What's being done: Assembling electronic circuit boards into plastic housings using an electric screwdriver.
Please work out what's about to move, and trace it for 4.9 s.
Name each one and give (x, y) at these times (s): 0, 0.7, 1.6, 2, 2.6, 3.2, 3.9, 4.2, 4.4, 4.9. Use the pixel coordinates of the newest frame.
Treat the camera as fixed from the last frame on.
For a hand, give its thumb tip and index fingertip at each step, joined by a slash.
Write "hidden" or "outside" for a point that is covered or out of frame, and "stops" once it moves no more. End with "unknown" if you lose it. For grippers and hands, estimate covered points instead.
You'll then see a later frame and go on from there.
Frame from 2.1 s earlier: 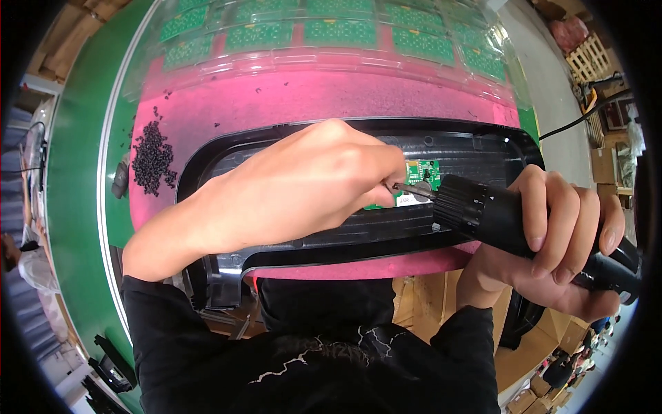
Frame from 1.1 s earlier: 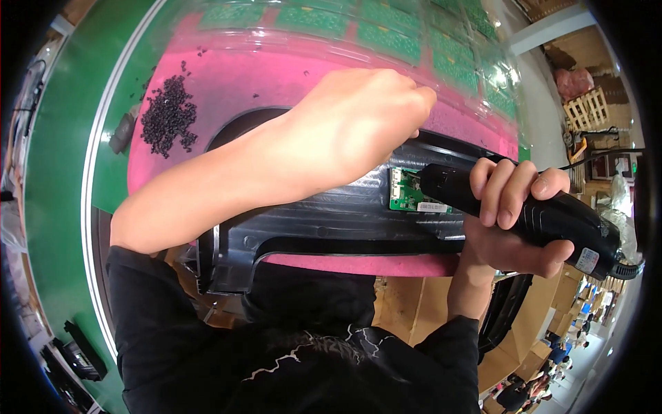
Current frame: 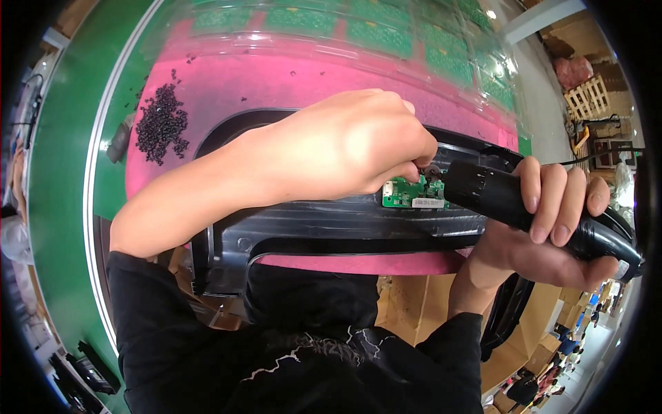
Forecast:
black electric screwdriver: (533, 210) (513, 208) (529, 225) (535, 230) (558, 236) (546, 209) (535, 222) (535, 224) (536, 226) (543, 214)
left hand: (407, 172)/(405, 160) (404, 144)/(397, 134) (377, 186)/(376, 169) (418, 199)/(418, 177) (385, 215)/(428, 165) (361, 200)/(398, 167) (371, 204)/(428, 182) (369, 202)/(430, 187) (370, 201)/(431, 186) (368, 201)/(426, 162)
right hand: (609, 281)/(596, 206) (569, 289)/(523, 184) (571, 307)/(517, 195) (603, 303)/(601, 237) (592, 316)/(590, 225) (599, 256)/(559, 187) (598, 284)/(585, 219) (596, 288)/(584, 221) (595, 293)/(582, 223) (596, 272)/(570, 194)

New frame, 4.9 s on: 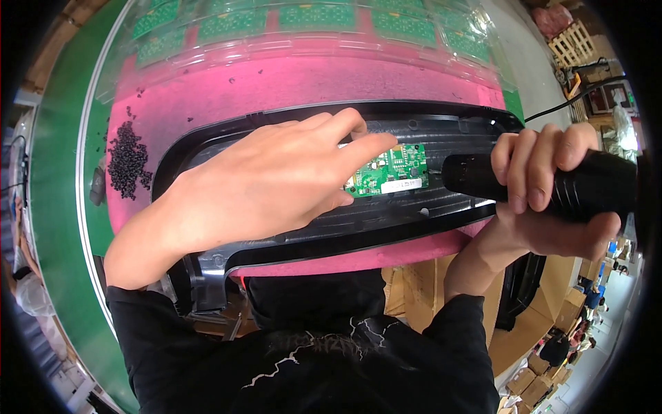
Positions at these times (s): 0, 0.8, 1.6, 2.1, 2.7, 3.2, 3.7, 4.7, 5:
black electric screwdriver: (538, 181) (542, 175) (521, 87) (520, 101) stops
black plastic housing: (341, 184) (341, 184) (382, 155) (359, 163) (383, 176) (56, 84) (49, 245) hidden hidden
green circuit board: (388, 171) (388, 171) (395, 183) (388, 169) (417, 193) hidden (39, 271) hidden hidden
black plastic housing: hidden hidden (517, 328) hidden hidden hidden hidden (459, 276) (461, 275)
left hand: (331, 194)/(387, 140) (330, 201)/(374, 150) (338, 207)/(386, 150) (230, 143)/(228, 75) (230, 148)/(212, 136) (63, 288)/(39, 264) (57, 287)/(58, 264) (122, 347)/(77, 296) (128, 323)/(81, 281)
right hand: (613, 251)/(569, 151) (588, 269)/(533, 154) (540, 74)/(533, 76) unknown

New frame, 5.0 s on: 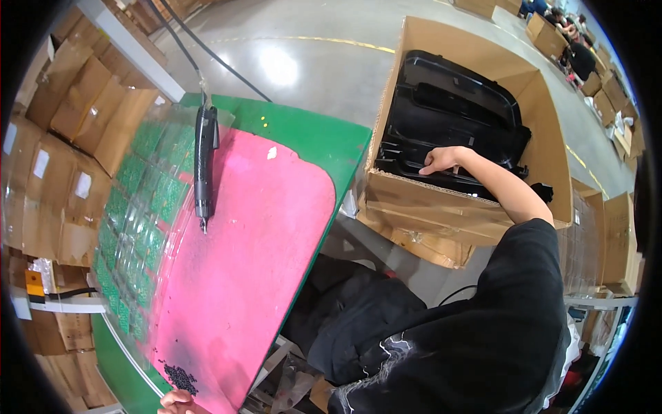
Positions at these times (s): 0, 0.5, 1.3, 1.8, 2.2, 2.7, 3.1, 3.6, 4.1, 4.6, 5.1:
black plastic housing: (455, 176) (445, 161) (335, 110) (272, 282) (253, 276) (248, 286) (253, 295) stops
green circuit board: hidden hidden hidden hidden hidden (97, 322) (128, 298) (217, 290) (228, 286) (229, 284) (223, 284)
left hand: (189, 413)/(168, 409) (202, 401)/(188, 391) (200, 374)/(186, 357) (211, 324)/(198, 311) (200, 316)/(192, 314) (202, 322)/(195, 317) (170, 325)/(137, 298) (225, 320)/(199, 296) (238, 315)/(214, 296) (238, 313)/(213, 294) (188, 307)/(173, 301)
right hand: (420, 173)/(428, 169) (442, 173)/(435, 162) (397, 31)/(387, 35) (296, 245)/(291, 241) (132, 312)/(111, 309) (106, 326)/(82, 305) (134, 308)/(94, 264) (244, 263)/(212, 249) (257, 261)/(225, 248) (258, 258)/(226, 246) (233, 211)/(206, 182)

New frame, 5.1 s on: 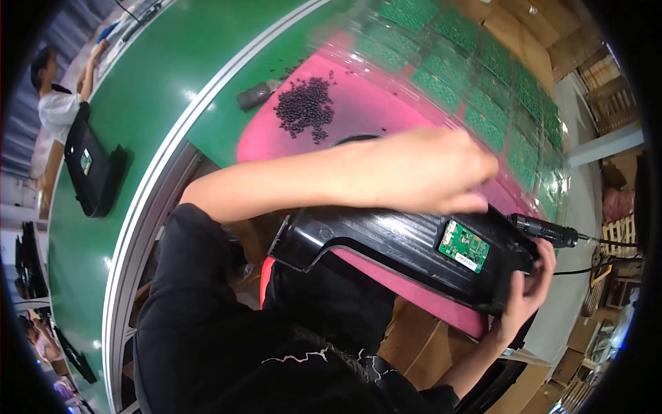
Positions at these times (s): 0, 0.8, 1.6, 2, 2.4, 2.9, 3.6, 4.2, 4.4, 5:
black electric screwdriver: (544, 230) (563, 210) (559, 261) (548, 268) (533, 236) (529, 253) (542, 252) (556, 234) (555, 229) (554, 228)
left hand: (464, 203)/(467, 173) (322, 109)/(330, 103) (495, 228)/(506, 220) (488, 220)/(492, 218) (484, 202)/(488, 198) (464, 205)/(463, 196) (456, 213)/(466, 200) (443, 226)/(446, 204) (425, 230)/(438, 214) (418, 225)/(424, 210)
right hand: (519, 271)/(543, 245) (589, 195)/(588, 187) (608, 279)/(603, 247) (603, 294)/(599, 258) (581, 247)/(552, 202) (587, 290)/(576, 241) (590, 305)/(593, 263) (589, 236)/(563, 207) (587, 230)/(559, 204) (578, 240)/(550, 205)

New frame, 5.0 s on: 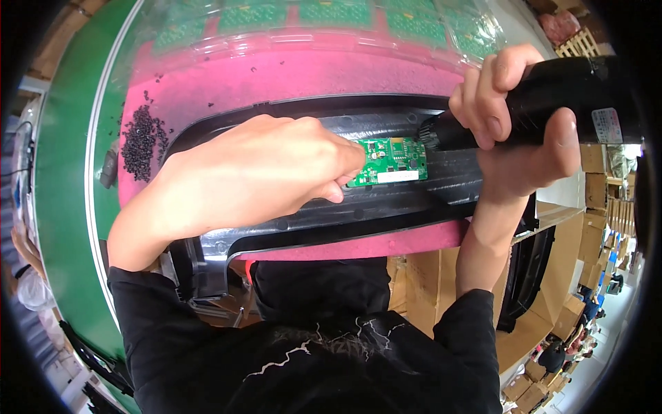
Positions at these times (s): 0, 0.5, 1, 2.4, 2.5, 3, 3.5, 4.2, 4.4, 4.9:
black electric screwdriver: (528, 109) (522, 137) (490, 105) (485, 75) (492, 90) (516, 170) (496, 175) (522, 184) (529, 192) (539, 153)
left hand: (323, 193)/(319, 171) (358, 173)/(345, 146) (356, 156)/(346, 122) (310, 117)/(316, 109) (313, 117)/(317, 111) (354, 157)/(354, 142) (355, 129)/(322, 125) (348, 171)/(347, 154) (360, 173)/(367, 153) (340, 160)/(359, 133)
right hand: (585, 131)/(503, 74) (611, 127)/(580, 96) (554, 68)/(537, 58) (368, 57)/(343, 30) (435, 53)/(383, 18) (627, 226)/(604, 153) (501, 276)/(452, 141) (612, 287)/(605, 193) (617, 284)/(610, 200) (604, 164)/(548, 110)

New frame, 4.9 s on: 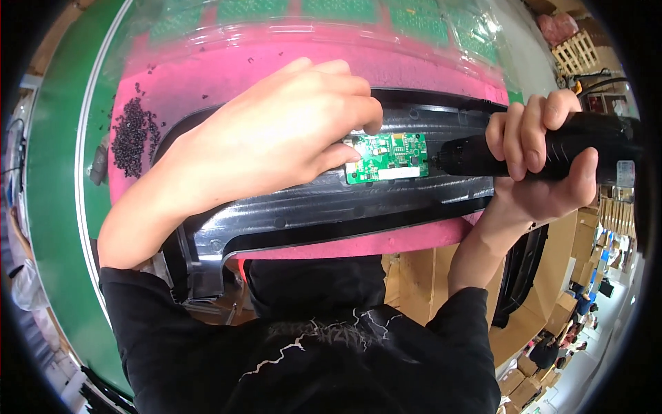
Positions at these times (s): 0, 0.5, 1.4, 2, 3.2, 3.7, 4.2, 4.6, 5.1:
black electric screwdriver: (538, 151) (534, 165) (511, 73) (497, 35) stops
black plastic housing: (341, 176) (341, 176) (341, 176) (339, 153) hidden hidden hidden (31, 278) (31, 278)
green circuit board: (387, 157) (387, 157) (387, 157) (371, 154) hidden hidden hidden (28, 311) (28, 311)
black plastic housing: hidden hidden hidden hidden (468, 280) (492, 271) (603, 248) (456, 206) (399, 226)
left hand: (343, 155)/(365, 127) (341, 153)/(360, 126) (351, 158)/(364, 132) (215, 140)/(215, 113) unknown
right hand: (605, 165)/(553, 111) (600, 202)/(561, 137) (552, 80)/(535, 71) (579, 126)/(610, 133) (463, 263)/(464, 252) (496, 278)/(493, 277) (616, 315)/(613, 305) (535, 256)/(515, 258) outside

